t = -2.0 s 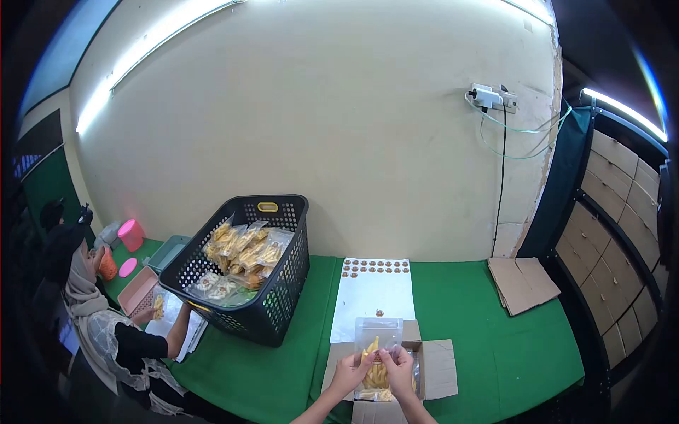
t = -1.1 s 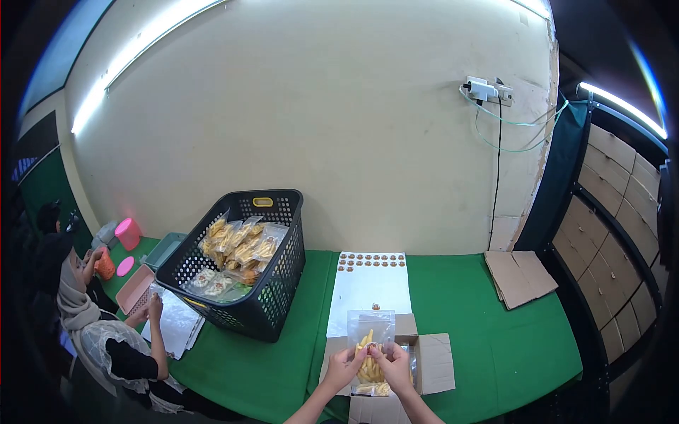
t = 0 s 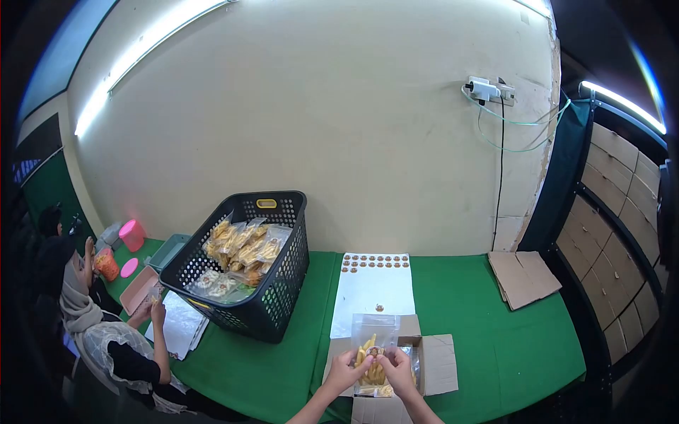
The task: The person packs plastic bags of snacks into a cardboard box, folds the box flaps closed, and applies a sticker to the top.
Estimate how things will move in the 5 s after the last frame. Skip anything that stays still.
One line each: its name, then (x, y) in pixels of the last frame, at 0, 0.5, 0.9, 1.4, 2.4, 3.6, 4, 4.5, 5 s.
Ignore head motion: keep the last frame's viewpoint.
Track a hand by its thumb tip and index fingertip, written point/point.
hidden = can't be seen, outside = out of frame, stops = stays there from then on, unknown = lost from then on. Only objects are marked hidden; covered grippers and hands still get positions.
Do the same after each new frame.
clear bag of yellow snack sticks: (373, 350) (370, 353) (348, 374) (313, 361) (343, 385) (385, 361) (383, 337) (388, 359) (382, 356)
left hand: (374, 359)/(365, 358) (350, 339)/(359, 340) (351, 359)/(351, 360) (309, 347)/(307, 352) (347, 369)/(345, 371) (355, 363)/(367, 372) (360, 339)/(362, 341) (374, 356)/(370, 355) (378, 361)/(368, 345)
right hand: (378, 355)/(378, 354) (371, 360)/(375, 359) (362, 360)/(369, 365) (334, 383)/(338, 381) (350, 375)/(358, 369) (428, 350)/(420, 353) (408, 339)/(411, 325) (405, 355)/(405, 350) (397, 352)/(408, 335)

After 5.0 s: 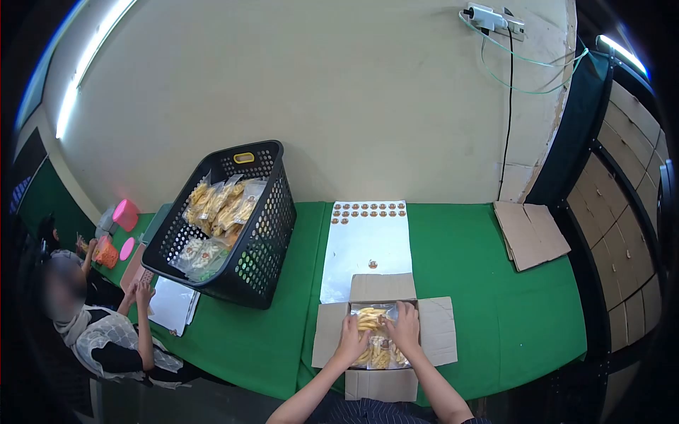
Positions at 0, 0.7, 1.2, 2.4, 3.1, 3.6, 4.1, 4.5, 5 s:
right hand: (388, 322)/(401, 302) (380, 336)/(386, 319) (380, 337)/(390, 320) (384, 345)/(397, 332) (385, 344)/(395, 335) (367, 308)/(376, 300) (187, 204)/(188, 198) (231, 198)/(238, 189) (241, 206)/(263, 181)

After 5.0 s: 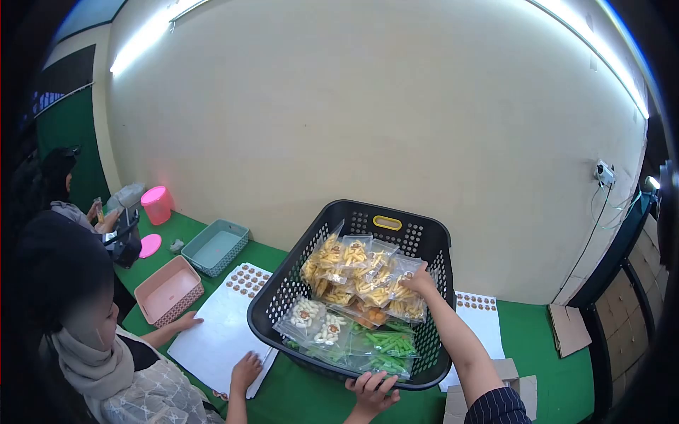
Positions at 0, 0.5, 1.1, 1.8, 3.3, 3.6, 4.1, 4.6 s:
clear bag of yellow snack sticks: (406, 283) (452, 292) (516, 378) (500, 405) (500, 416) (500, 408) (501, 417) outside
left hand: (398, 391)/(394, 380) (394, 390)/(390, 379) (418, 397)/(417, 394) (484, 418)/(484, 414) (502, 419)/(500, 416) (505, 411)/(502, 409) (507, 421)/(504, 420) outside
right hand: (400, 284)/(427, 263) (463, 297)/(452, 289) (524, 385)/(521, 380) (509, 411)/(501, 407) (514, 412)/(506, 411) (511, 412)/(505, 408) (512, 417)/(504, 417) outside

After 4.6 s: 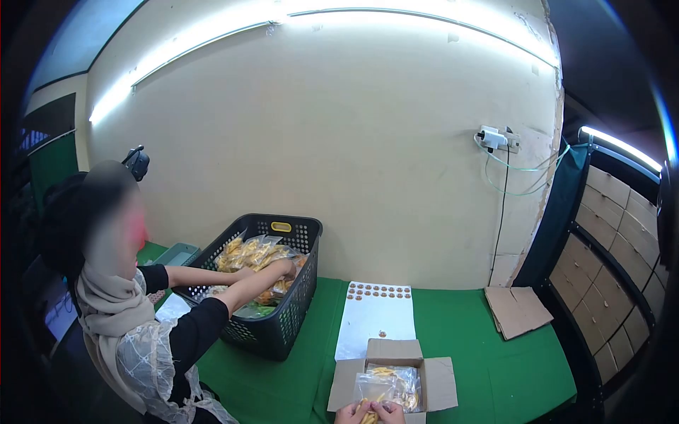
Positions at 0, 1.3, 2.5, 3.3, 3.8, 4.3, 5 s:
clear bag of yellow snack sticks: (373, 403) (365, 391) (353, 364) (359, 361) (357, 361) (348, 360) (347, 384)
left hand: (366, 404)/(366, 406) (362, 395)/(358, 390) (348, 366)/(352, 363) (358, 367)/(360, 361) (355, 370)/(356, 364) (343, 361)/(345, 359) (351, 366)/(350, 367)
right hand: (371, 402)/(368, 405) (371, 386)/(363, 394) (361, 363)/(355, 364) (365, 368)/(361, 366) (358, 359)/(355, 363) (348, 367)/(347, 364) (357, 365)/(362, 362)

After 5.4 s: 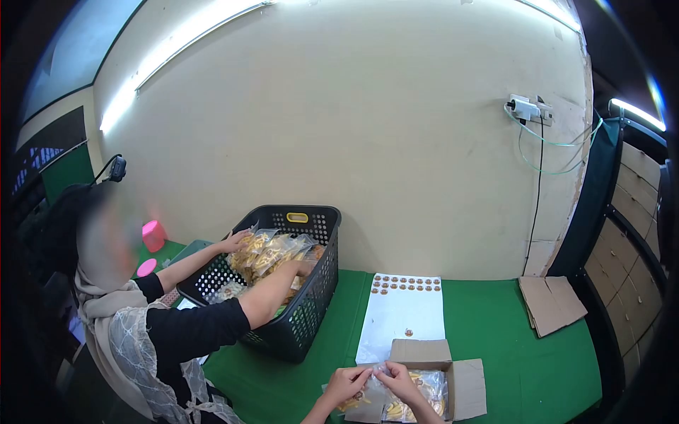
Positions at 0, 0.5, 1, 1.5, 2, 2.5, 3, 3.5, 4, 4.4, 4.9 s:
clear bag of yellow snack sticks: (361, 391) (349, 372) (362, 369) (305, 394) (269, 407) (335, 416) (347, 419) (391, 399) (405, 389) (408, 389) (403, 389)
left hand: (371, 372)/(370, 373) (350, 351)/(348, 357) (369, 385)/(364, 363) (313, 376)/(315, 376) (274, 384)/(278, 388) outside/(307, 406) (322, 417)/(321, 415) (367, 399)/(363, 393) (392, 392)/(383, 376) (400, 389)/(395, 373) (401, 387)/(394, 370)
right hand: (374, 372)/(380, 377) (368, 378)/(374, 383) (363, 369)/(363, 372) (318, 384)/(327, 385) (291, 421)/(302, 423) (372, 417)/(363, 410) outside/(385, 421) (413, 406)/(420, 404) (412, 411)/(424, 398) (421, 393)/(429, 382) (408, 389)/(417, 372)

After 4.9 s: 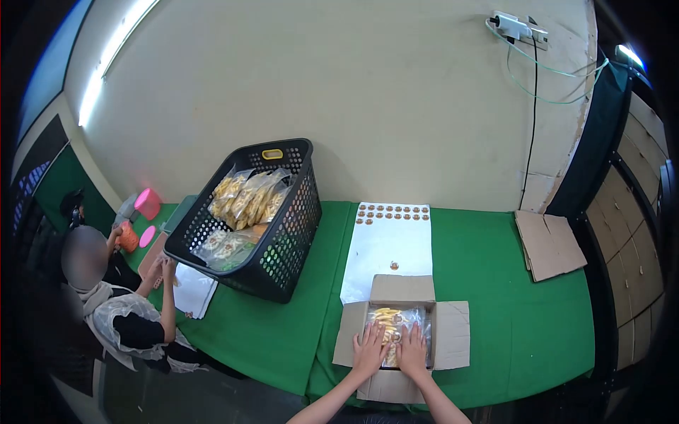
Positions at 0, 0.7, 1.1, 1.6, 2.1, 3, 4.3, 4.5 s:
clear bag of yellow snack sticks: (392, 348) (373, 346) (373, 346) (373, 346) (373, 346) (373, 346) hidden hidden
clear bag of yellow snack sticks: (258, 197) (258, 197) (258, 197) (258, 197) (243, 199) (280, 222) (379, 339) (378, 340)
large black plastic basket: (250, 220) (250, 220) (244, 220) (242, 218) (243, 217) (225, 216) (236, 230) (236, 230)
left hand: (390, 345)/(381, 326) (222, 307)/(215, 299) (216, 274)/(210, 263) (224, 279)/(220, 269) (238, 281)/(232, 273) (220, 278)/(211, 266) (372, 353)/(368, 359) (370, 352)/(365, 359)
right hand: (398, 346)/(406, 327) (379, 321)/(385, 308) (284, 264)/(282, 259) (203, 214)/(203, 211) (235, 194)/(239, 197) (258, 258)/(261, 233) (386, 354)/(383, 351) (386, 353)/(383, 350)

